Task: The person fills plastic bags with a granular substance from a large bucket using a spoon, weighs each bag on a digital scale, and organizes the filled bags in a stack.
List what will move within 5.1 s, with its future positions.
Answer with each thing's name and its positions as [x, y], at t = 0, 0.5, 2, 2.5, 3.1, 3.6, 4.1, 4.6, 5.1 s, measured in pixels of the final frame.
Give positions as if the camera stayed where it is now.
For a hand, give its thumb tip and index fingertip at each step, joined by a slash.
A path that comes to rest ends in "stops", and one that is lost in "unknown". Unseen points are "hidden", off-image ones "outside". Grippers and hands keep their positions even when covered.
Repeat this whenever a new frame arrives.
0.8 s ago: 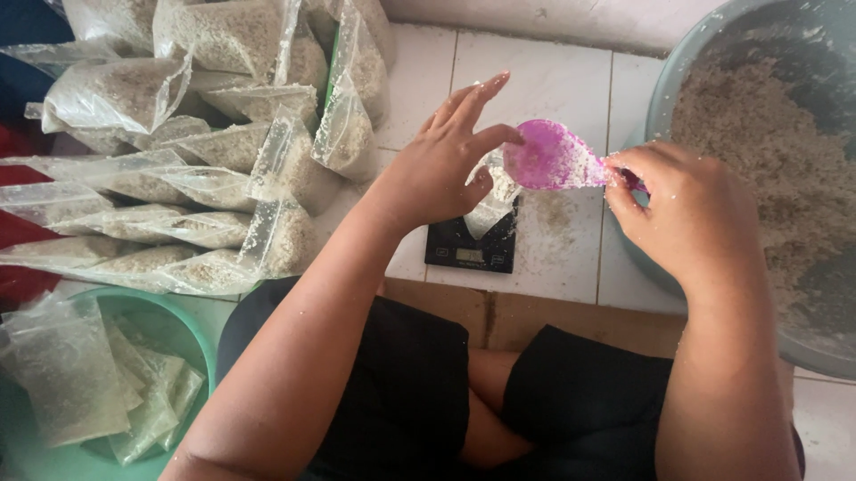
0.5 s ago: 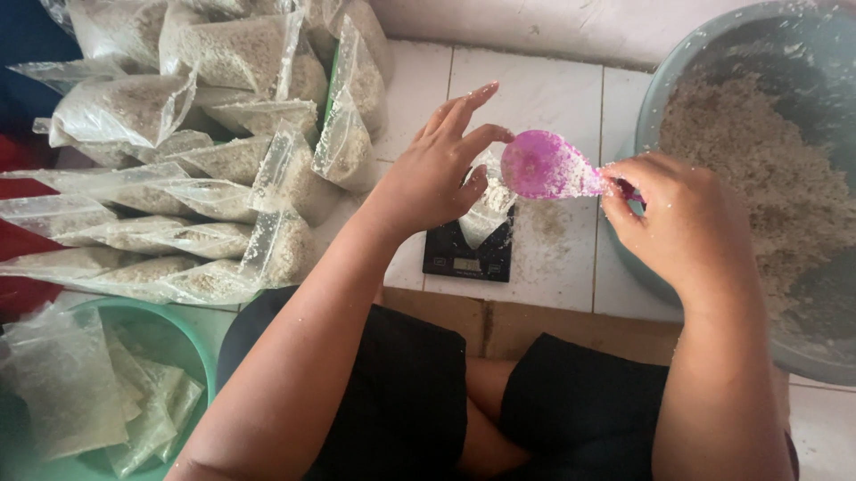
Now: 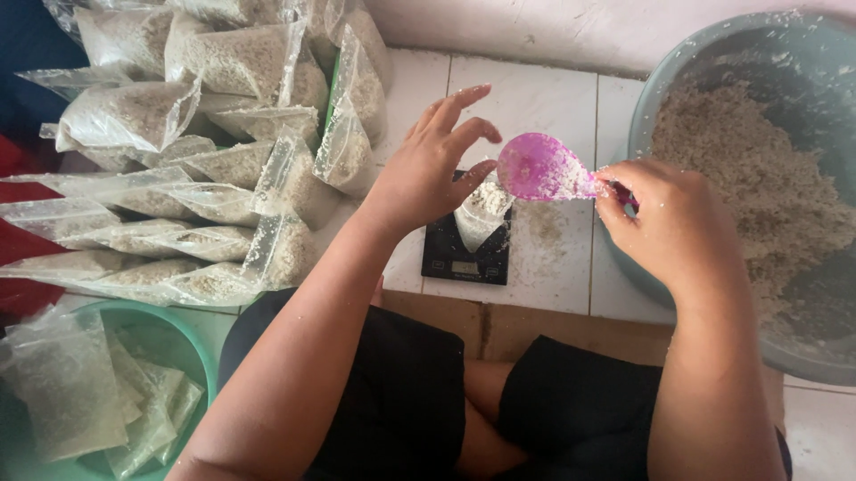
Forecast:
pink plastic scoop: [556, 174] [560, 178] [667, 224] [684, 235] stops
small clear plastic bag of grains: [481, 212] [481, 212] [481, 212] [481, 205] [560, 236] [566, 255] [555, 258] stops
left hand: [490, 166]/[491, 143] [497, 153]/[495, 124] [435, 126]/[434, 103] [457, 190]/[494, 158] [536, 231]/[534, 220] [543, 270]/[558, 230] [550, 250]/[554, 237] [556, 250]/[546, 245] [541, 255]/[545, 239]
right hand: [612, 194]/[602, 188] [613, 198]/[601, 189] [698, 201]/[704, 189] [492, 229]/[486, 223] [607, 258]/[598, 255] [595, 291]/[614, 228] [585, 269]/[578, 250] [589, 262]/[574, 256] [599, 268]/[581, 264]

